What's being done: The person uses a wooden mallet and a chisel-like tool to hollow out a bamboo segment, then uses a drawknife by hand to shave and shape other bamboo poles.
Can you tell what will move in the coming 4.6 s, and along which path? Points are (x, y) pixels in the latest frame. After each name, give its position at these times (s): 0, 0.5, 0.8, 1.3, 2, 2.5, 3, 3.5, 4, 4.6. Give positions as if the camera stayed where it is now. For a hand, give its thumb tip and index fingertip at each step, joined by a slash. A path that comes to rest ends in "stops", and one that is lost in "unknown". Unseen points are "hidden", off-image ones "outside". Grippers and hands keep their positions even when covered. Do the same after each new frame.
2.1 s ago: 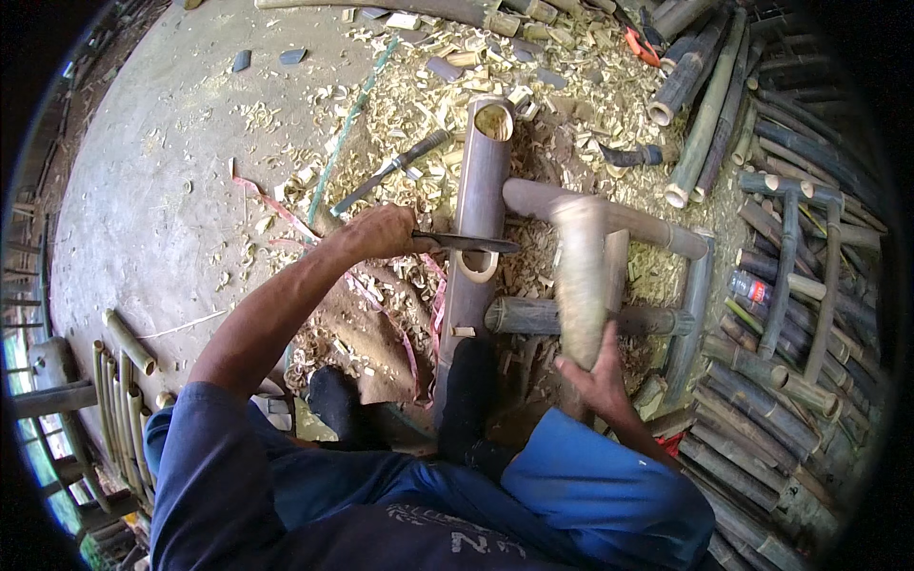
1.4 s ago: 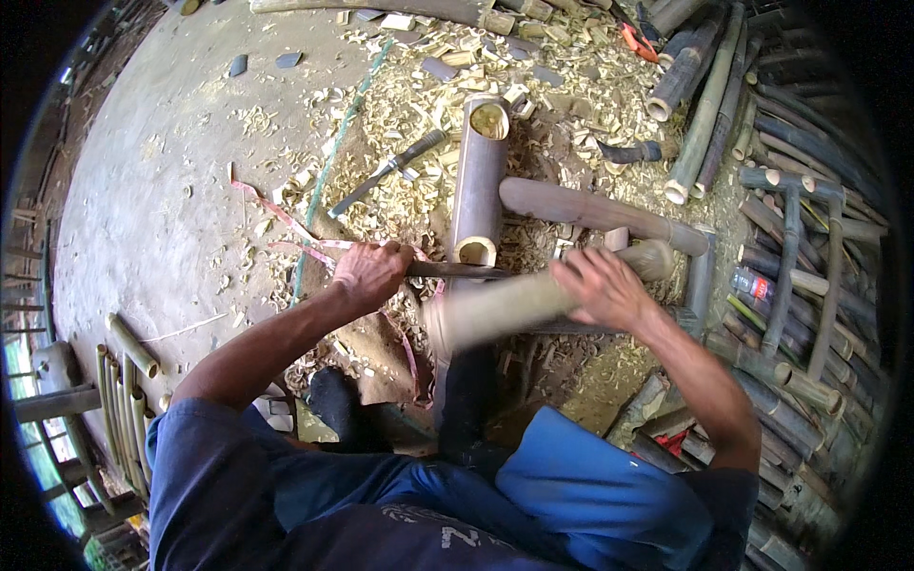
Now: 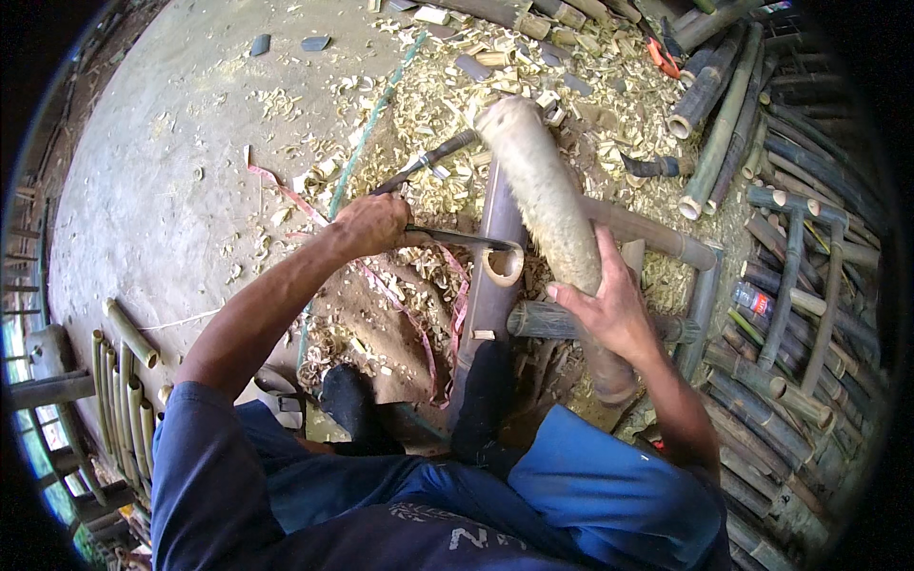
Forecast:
pale wooden club mallet: (563, 240) (543, 231) (542, 280) (570, 287) (594, 361) (611, 391) (624, 387) (635, 383) (646, 379) (646, 379)
long knife with black wrapped handle: (426, 234) (424, 260) (422, 257) (449, 267) (387, 118) stops
left hand: (424, 245)/(390, 233) (409, 270)/(418, 245) (396, 260)/(413, 236) (425, 271)/(455, 239) (420, 197)/(420, 155) (280, 186)/(253, 183) (450, 265)/(452, 252) (493, 320)/(469, 308) (488, 325)/(470, 309) (491, 311)/(466, 293)
right hand: (556, 289)/(588, 222) (554, 297)/(574, 223) (564, 304)/(538, 252) (587, 316)/(567, 266) (561, 403)/(591, 381) (572, 437)/(595, 429) (563, 445)/(580, 438) (575, 428)/(588, 418) (622, 410)/(632, 407) (589, 454)/(602, 452)

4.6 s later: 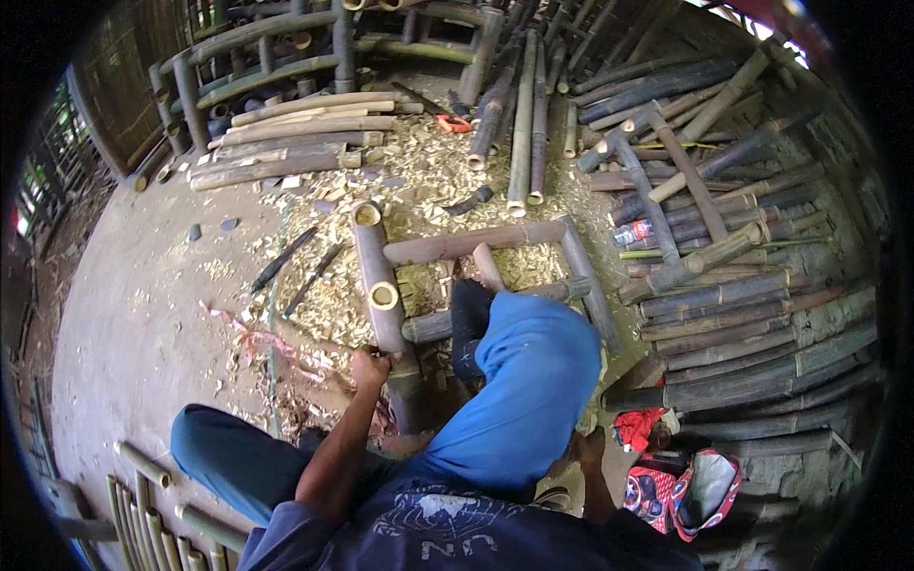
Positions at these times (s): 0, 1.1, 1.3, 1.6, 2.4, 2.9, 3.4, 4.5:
curved-blade carving knife: (468, 201) (468, 201) (468, 201) (468, 201) (435, 278) (437, 315) (407, 267) (438, 332)
left hand: (398, 355)/(377, 354) (350, 320)/(350, 324) (340, 330)/(338, 323) (346, 367)/(343, 363) (451, 294)/(453, 254) (432, 320)/(450, 289) (395, 265)/(355, 239) (423, 317)/(431, 286)
right hand: (572, 433)/(585, 427) (497, 378)/(499, 362) (485, 245)/(486, 237) (473, 200)/(468, 190) (431, 289)/(428, 295) (431, 304)/(430, 311) (396, 281)/(395, 277) (400, 316)/(403, 322)

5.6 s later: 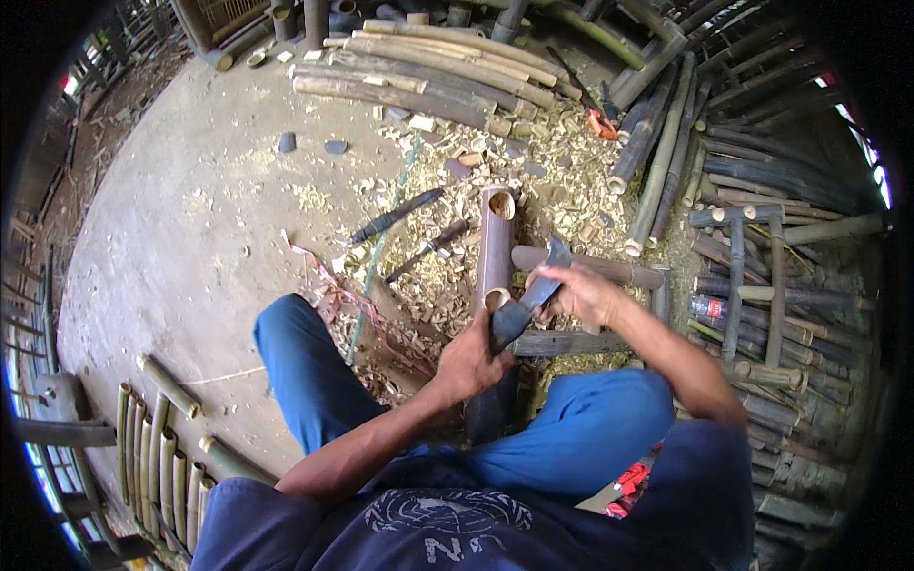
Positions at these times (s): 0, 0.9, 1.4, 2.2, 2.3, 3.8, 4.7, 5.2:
curved-blade carving knife: (524, 305) (474, 352) (464, 325) (468, 338) (468, 344) (477, 315) (458, 331) (469, 311)
left hand: (510, 354)/(488, 320) (455, 375)/(446, 371) (434, 328)/(431, 322) (444, 349)/(439, 345) (447, 360)/(440, 354) (457, 315)/(454, 313) (436, 341)/(431, 333) (451, 307)/(448, 304)
right hand: (541, 267)/(532, 282) (487, 325)/(479, 333) (486, 323)/(475, 324) (488, 328)/(475, 333) (488, 329)/(476, 335) (496, 304)/(489, 301) (470, 316)/(462, 315) (484, 305)/(477, 302)

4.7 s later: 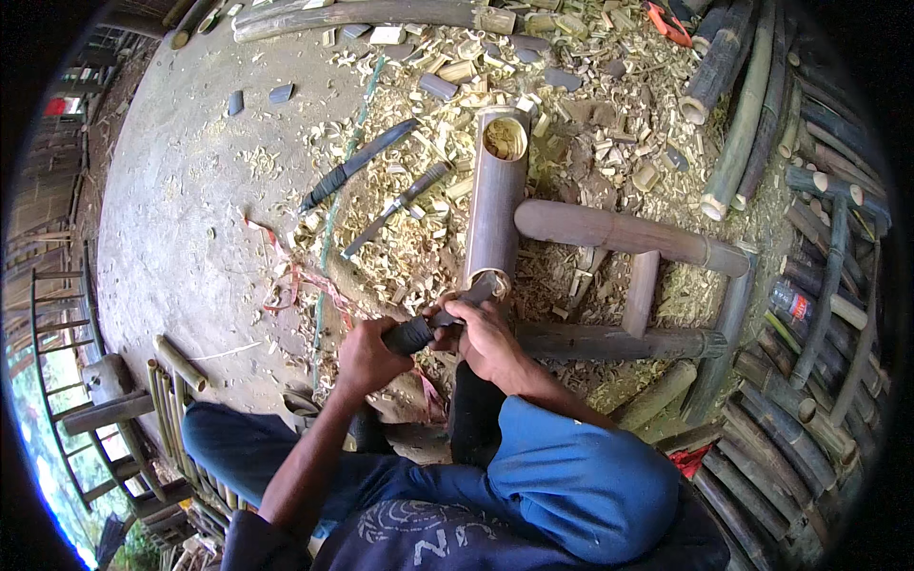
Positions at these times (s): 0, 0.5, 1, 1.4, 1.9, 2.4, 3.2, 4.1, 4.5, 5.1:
curved-blade carving knife: (427, 327) (447, 297) (473, 285) (503, 360) (552, 281) (553, 308) (552, 300) (551, 304) (510, 345) (540, 345)
left hand: (399, 339)/(393, 328) (413, 298)/(409, 294) (448, 284)/(438, 285) (474, 411)/(490, 394) (562, 304)/(591, 250) (561, 337)/(599, 302) (568, 311)/(553, 223) (570, 317)/(555, 246) (506, 365)/(556, 341) (527, 360)/(556, 322)
right hand: (452, 301)/(441, 299) (471, 287)/(462, 283) (491, 280)/(477, 270) (498, 343)/(483, 342) (556, 293)/(561, 268) (563, 292)/(573, 282) (570, 296)/(561, 273) (555, 310)/(544, 290) (513, 330)/(510, 307) (513, 320)/(507, 294)

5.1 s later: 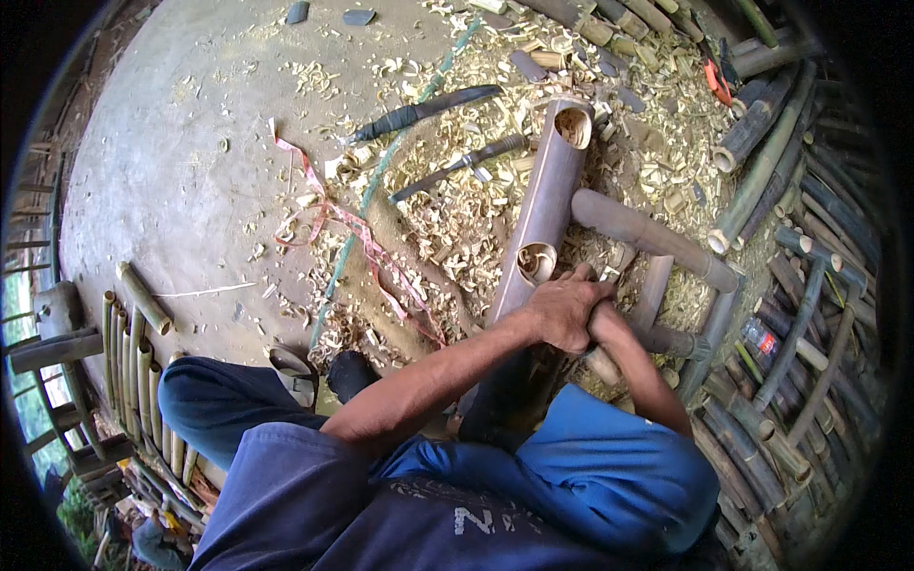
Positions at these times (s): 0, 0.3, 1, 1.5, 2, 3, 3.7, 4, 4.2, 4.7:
curved-blade carving knife: (571, 328) (551, 339) (467, 266) (521, 325) (486, 311) (510, 250) (515, 251) (486, 280) (475, 279) (511, 268)
left hand: (568, 339)/(594, 309) (543, 366)/(557, 285) (424, 293)/(423, 270) (500, 360)/(480, 348) (462, 354)/(446, 334) (470, 240)/(468, 234) (474, 242)/(472, 237) (458, 303)/(446, 292) (449, 311)/(429, 294) (486, 273)/(479, 267)
right hand: (543, 301)/(539, 276) (535, 309)/(515, 303) (498, 263)/(480, 270) (529, 301)/(514, 309) (510, 290)/(495, 296) (532, 253)/(513, 248) (533, 253)/(514, 245) (504, 266)/(492, 267) (498, 262)/(486, 265) (531, 262)/(514, 258)

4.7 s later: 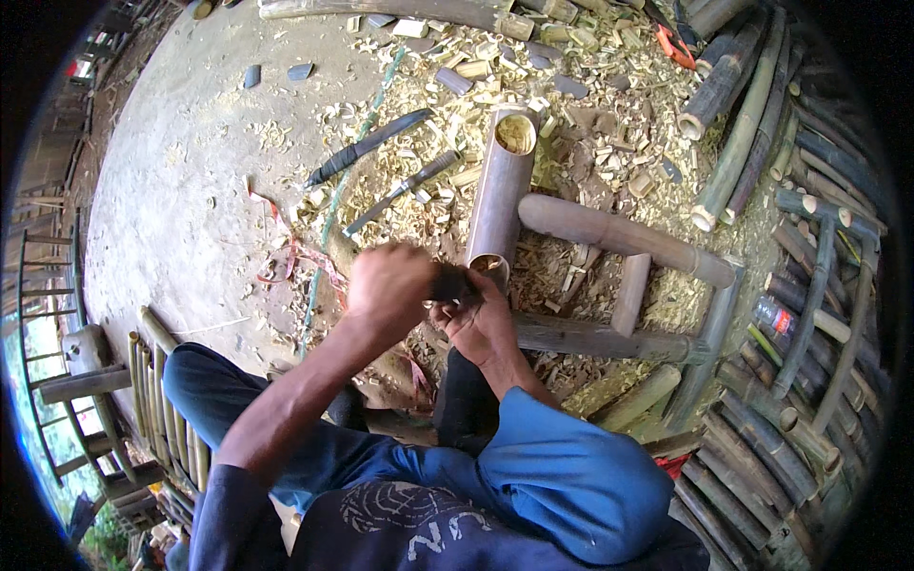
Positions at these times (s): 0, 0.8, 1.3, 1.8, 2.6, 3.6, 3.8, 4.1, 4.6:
curved-blade carving knife: (450, 283) (477, 343) (541, 286) (542, 294) (535, 274) (548, 286) (551, 262) (522, 225) (543, 306)
left hand: (422, 290)/(416, 286) (460, 398)/(452, 378) (553, 313)/(603, 269) (550, 317)/(584, 277) (548, 302)/(573, 238) (563, 314)/(601, 273) (548, 269)/(571, 204) (516, 239)/(476, 171) (558, 325)/(575, 233)
right hand: (473, 274)/(456, 273) (477, 325)/(462, 329) (556, 296)/(559, 267) (555, 280)/(554, 270) (544, 271)/(546, 255) (563, 275)/(569, 269) (549, 249)/(556, 232) (509, 233)/(511, 231) (543, 312)/(541, 287)

